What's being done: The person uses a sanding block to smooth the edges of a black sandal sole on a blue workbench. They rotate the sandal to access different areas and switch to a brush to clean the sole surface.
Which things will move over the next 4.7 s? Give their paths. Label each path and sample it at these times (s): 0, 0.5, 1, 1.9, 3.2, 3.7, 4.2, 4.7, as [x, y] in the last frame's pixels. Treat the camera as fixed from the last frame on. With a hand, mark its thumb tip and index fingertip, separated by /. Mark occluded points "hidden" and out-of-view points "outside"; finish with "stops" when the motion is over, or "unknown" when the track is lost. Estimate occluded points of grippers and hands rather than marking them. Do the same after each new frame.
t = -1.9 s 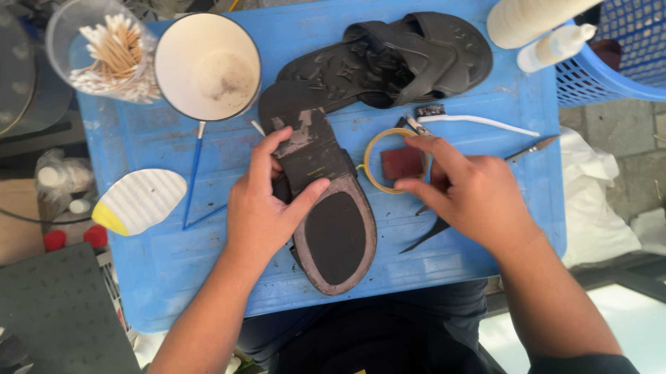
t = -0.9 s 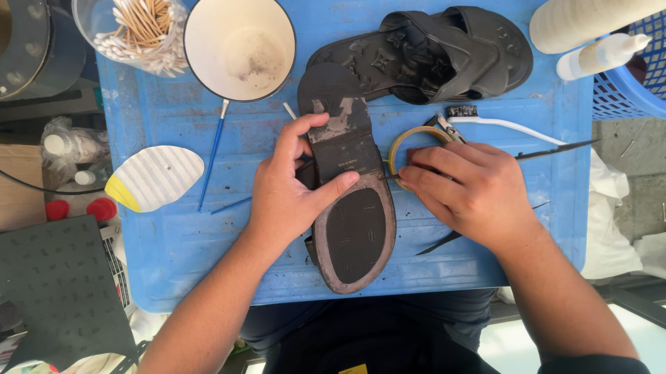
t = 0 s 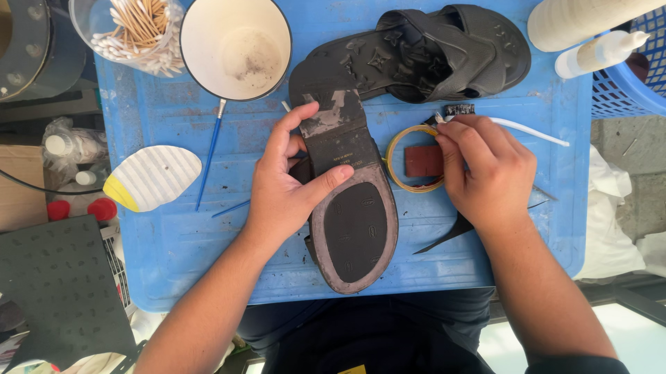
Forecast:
long thin black brush tool: [499, 166] [489, 172] [498, 148] [491, 135] [489, 140] stops
yellowish tape roll: [418, 159] [415, 174] stops
left hand: [351, 172]/[314, 105] [351, 169]/[310, 100] [362, 183]/[345, 105] [372, 179]/[332, 85] [373, 180]/[331, 85] [372, 179]/[330, 84] stops
right hand: [440, 133]/[446, 133] [428, 168]/[429, 161] [406, 174]/[402, 164] [411, 167]/[394, 162] [409, 168]/[395, 161] [415, 171]/[397, 170] [412, 168]/[393, 167] [418, 170]/[396, 167]

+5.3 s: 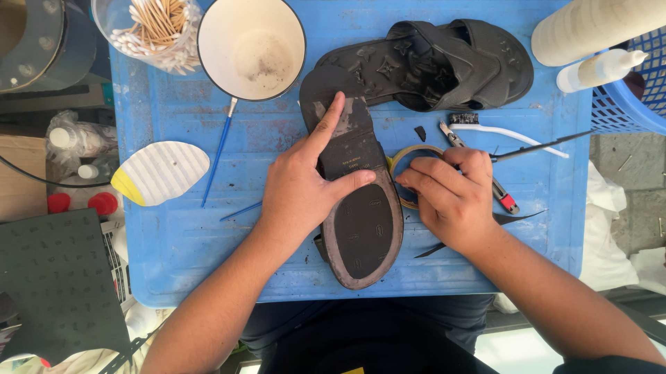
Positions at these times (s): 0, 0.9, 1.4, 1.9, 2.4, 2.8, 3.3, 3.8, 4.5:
long thin black brush tool: [495, 158] [497, 159] [495, 162] [497, 164] [499, 172] [501, 178] [502, 174] [503, 180] [505, 185]
right hand: [419, 180]/[402, 177] [422, 181]/[404, 178] [425, 184]/[404, 179] [426, 189]/[404, 181] [419, 185]/[406, 182] [422, 191]/[408, 188] [426, 186]/[408, 181] [427, 194]/[410, 188] [422, 194]/[412, 188]

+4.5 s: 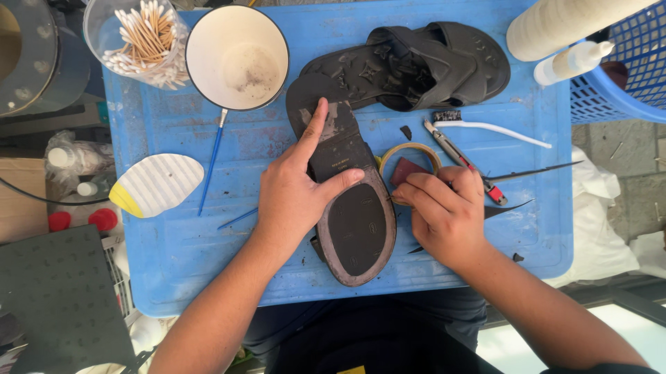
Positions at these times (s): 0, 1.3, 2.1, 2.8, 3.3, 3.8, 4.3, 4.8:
long thin black brush tool: [487, 180] [486, 187] [489, 190] [489, 193] [489, 194] [485, 200] [494, 175] [498, 176]
left hand: [365, 177]/[322, 96] [363, 175]/[317, 96] [363, 175]/[316, 98] [364, 175]/[314, 98] [363, 174]/[313, 98] [349, 181]/[311, 102] [307, 229]/[384, 180] [352, 259]/[407, 160]
right hand: [408, 194]/[398, 189] [413, 198]/[398, 192] [411, 202]/[402, 197] [416, 204]/[403, 200] [418, 208]/[405, 203] [429, 202]/[425, 195] [422, 172]/[422, 161] [438, 175]/[441, 166]

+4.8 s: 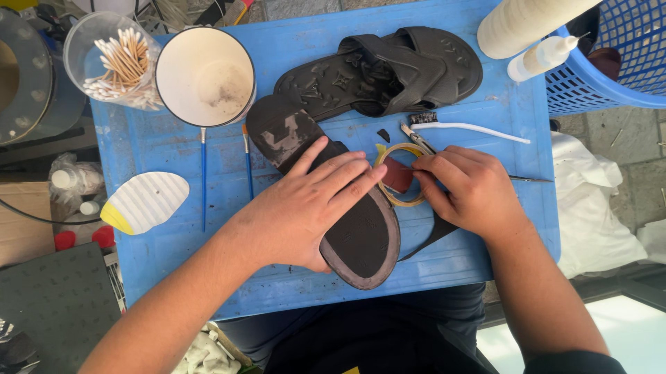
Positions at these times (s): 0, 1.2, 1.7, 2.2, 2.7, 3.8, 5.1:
long thin black brush tool: [479, 175] [495, 147] [491, 149] [494, 163] [494, 162] [499, 182] [504, 208]
left hand: [337, 266]/[381, 165] [351, 279]/[389, 166] [350, 276]/[390, 168] stops
right hand: [419, 176]/[421, 168] [423, 187]/[407, 180] [419, 184]/[404, 181] [422, 192]/[407, 187] [422, 190]/[407, 183] [426, 204]/[416, 195] [432, 222]/[422, 216]

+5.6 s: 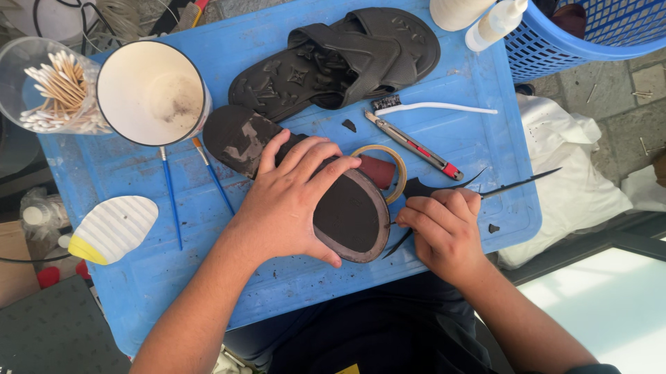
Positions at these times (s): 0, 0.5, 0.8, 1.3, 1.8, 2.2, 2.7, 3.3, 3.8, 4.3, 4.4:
black sandal with worn gray-rimmed sole: [299, 181] [299, 181] [296, 180] [299, 183] [301, 185] [305, 192] [295, 198] stops
reddish-brown sanding block: [377, 172] [377, 172] [377, 172] [377, 172] [377, 172] [377, 172] [383, 188] [379, 171] [356, 163] [345, 158] [358, 166]
long thin black brush tool: [479, 196] [478, 199] [474, 200] [503, 195] [503, 197] [493, 195] stops
left hand: [335, 270]/[355, 162] [335, 270]/[356, 162] [334, 270]/[356, 159] [351, 278]/[358, 163] [362, 269]/[370, 236] [292, 195]/[289, 146] [300, 194]/[300, 152] [318, 215]/[306, 154] [323, 221]/[305, 155] [324, 222]/[300, 154] [324, 223]/[298, 151]
right hand: [412, 217]/[399, 215] [410, 222]/[399, 219] [409, 227]/[396, 224] [460, 185]/[462, 184] [462, 173]/[462, 172] [393, 198]/[391, 166] [379, 199]/[380, 179] [367, 184]/[357, 154] [329, 178]/[329, 156] [319, 169]/[324, 154] [330, 177]/[333, 162]

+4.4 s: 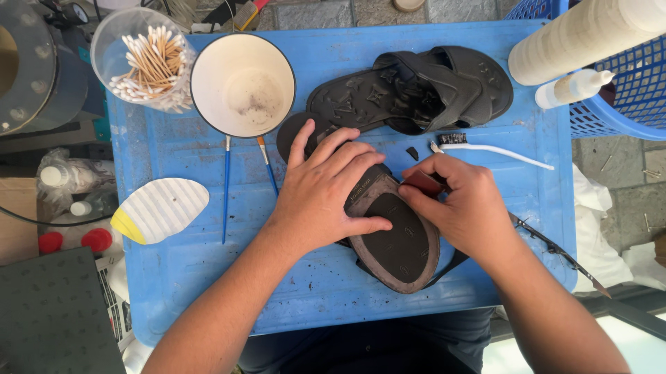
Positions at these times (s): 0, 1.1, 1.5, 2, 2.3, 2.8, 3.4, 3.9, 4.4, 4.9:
reddish-brown sanding block: [423, 184] [424, 191] [433, 201] [431, 200] [446, 219] [458, 240] [455, 251] [452, 270] [445, 285] [446, 241]
left hand: [389, 231]/[378, 160] [389, 233]/[379, 164] [391, 234]/[377, 166] [389, 233]/[378, 167] [388, 234]/[378, 166] [388, 233]/[376, 166] [384, 230]/[374, 163] [386, 230]/[374, 162] [380, 211]/[376, 154] [316, 215]/[364, 170]
right hand: [402, 189]/[408, 176] [403, 191]/[414, 185] [411, 199]/[418, 191] [409, 198]/[417, 190] [421, 213]/[430, 205] [427, 229]/[440, 227] [428, 240]/[441, 245] [427, 258]/[442, 264] [425, 273]/[439, 277] [449, 247]/[461, 235]

